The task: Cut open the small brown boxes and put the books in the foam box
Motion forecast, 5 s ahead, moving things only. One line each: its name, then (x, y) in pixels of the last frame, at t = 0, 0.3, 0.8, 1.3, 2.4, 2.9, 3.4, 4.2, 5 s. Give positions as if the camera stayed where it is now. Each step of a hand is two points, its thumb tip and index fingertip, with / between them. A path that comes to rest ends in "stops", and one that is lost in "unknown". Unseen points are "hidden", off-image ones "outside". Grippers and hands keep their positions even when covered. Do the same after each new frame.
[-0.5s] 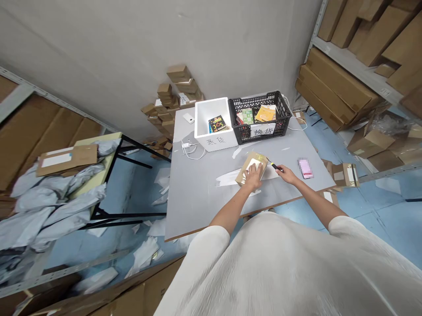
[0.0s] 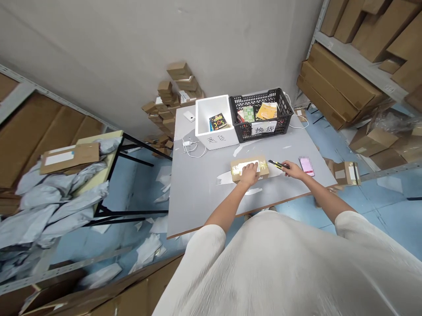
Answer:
left hand: (258, 176)/(258, 164) (258, 176)/(259, 166) (257, 177)/(259, 166) (257, 176)/(259, 165) (253, 164)/(253, 157) (254, 168)/(253, 161) (251, 175)/(250, 168) (251, 175)/(250, 167) (239, 176)/(233, 164)
right hand: (280, 168)/(281, 166) (280, 166)/(279, 164) (276, 163)/(274, 163) (281, 169)/(281, 170) (275, 169)/(273, 165) (286, 168)/(285, 165) (285, 172)/(286, 169) (267, 166)/(267, 158) (265, 169)/(264, 160)

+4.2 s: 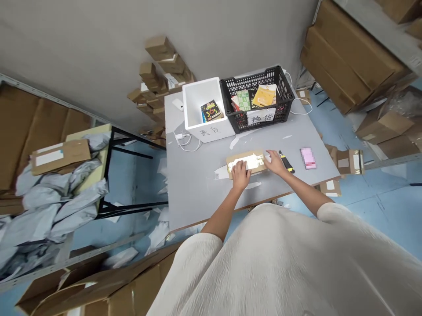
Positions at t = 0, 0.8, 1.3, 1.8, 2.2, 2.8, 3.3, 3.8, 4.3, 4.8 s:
left hand: (249, 169)/(247, 161) (235, 171)/(229, 158) (234, 172)/(233, 161) (235, 177)/(238, 172) (238, 183)/(248, 168) (237, 181)/(231, 159) stops
right hand: (265, 159)/(266, 150) (263, 163)/(262, 153) (258, 153)/(256, 146) (256, 155)/(256, 147) (253, 161)/(254, 146) (255, 160)/(255, 146) (276, 157)/(279, 144) (251, 164)/(248, 163) (245, 174)/(239, 173) (243, 174)/(238, 175)

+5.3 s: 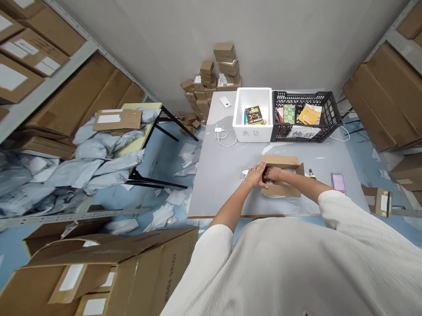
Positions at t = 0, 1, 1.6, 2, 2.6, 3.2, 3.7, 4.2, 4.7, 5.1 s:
small brown cardboard box: (282, 176) (275, 172) (279, 175) (269, 170) (268, 173) (269, 174) (264, 164) (246, 154) (243, 154) (240, 154)
white foam wrapping sheet: hidden (287, 173) (288, 170) (312, 150) (309, 164) (307, 176) stops
left hand: (268, 188)/(267, 163) (262, 187)/(263, 169) (275, 186)/(270, 185) (266, 185)/(261, 184) (265, 190)/(265, 183) (268, 189)/(267, 188) (260, 178)/(263, 180) (241, 170)/(244, 168) (242, 170)/(246, 166) (268, 175)/(274, 172)

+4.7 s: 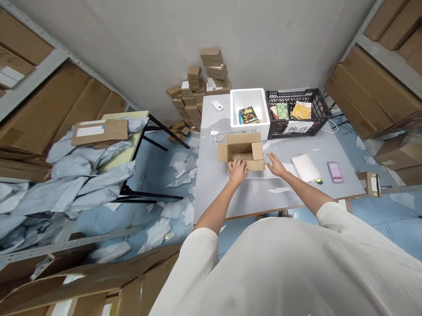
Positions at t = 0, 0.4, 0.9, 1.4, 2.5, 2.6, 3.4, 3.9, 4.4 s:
left hand: (245, 167)/(248, 163) (272, 169)/(277, 166) (293, 175)/(295, 171) (301, 181)/(300, 175) (297, 177)/(294, 171) (300, 176)/(300, 170) (295, 183)/(293, 175) (298, 183)/(295, 176) (283, 175)/(280, 173)
right hand: (268, 164)/(266, 154) (291, 171)/(287, 168) (310, 172)/(308, 166) (310, 170)/(308, 165) (307, 170)/(303, 166) (310, 166)/(304, 163) (308, 175)/(304, 173) (305, 172)/(305, 171) (295, 175)/(294, 175)

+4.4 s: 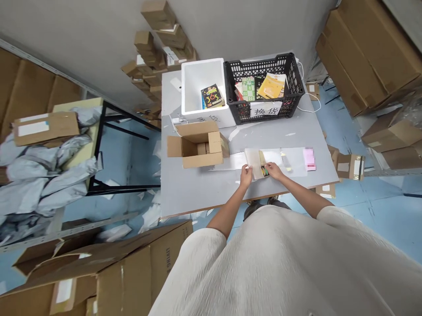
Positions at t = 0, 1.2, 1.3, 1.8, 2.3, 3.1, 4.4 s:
white foam wrapping sheet: (277, 162) (271, 163) (271, 163) (278, 161) (289, 159) (264, 160) (249, 163)
tan book with colorful picture: (263, 164) (257, 166) (256, 166) (267, 163) (277, 163) (277, 163) (268, 163)
left hand: (251, 167)/(249, 165) (249, 186)/(249, 175) (249, 187)/(249, 176) (247, 183)/(247, 176) (265, 172)/(265, 163) (264, 172)/(265, 168) (250, 172)/(253, 170)
right hand: (265, 166)/(264, 167) (259, 170)/(264, 167) (260, 169)/(264, 168) (273, 166)/(277, 164) (285, 167)/(288, 165) (284, 170)/(285, 165) (274, 169)/(276, 165)

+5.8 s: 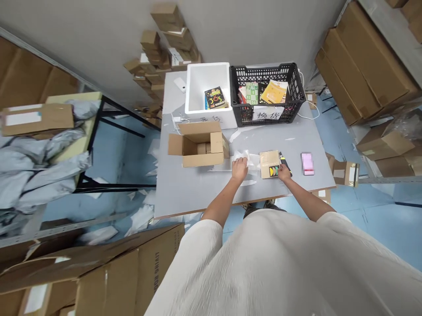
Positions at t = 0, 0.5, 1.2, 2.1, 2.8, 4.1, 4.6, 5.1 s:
white foam wrapping sheet: (241, 159) (251, 157) (208, 145) (203, 145) (199, 148) stops
tan book with colorful picture: (271, 166) (271, 165) (271, 165) (271, 165) (271, 165) (269, 165) (265, 172) (262, 168)
left hand: (245, 167)/(247, 162) (248, 168)/(253, 163) (205, 152)/(208, 146) (199, 150)/(201, 146) (234, 155)/(240, 150) (263, 168)/(265, 163) (257, 169)/(258, 167) (253, 174)/(254, 170)

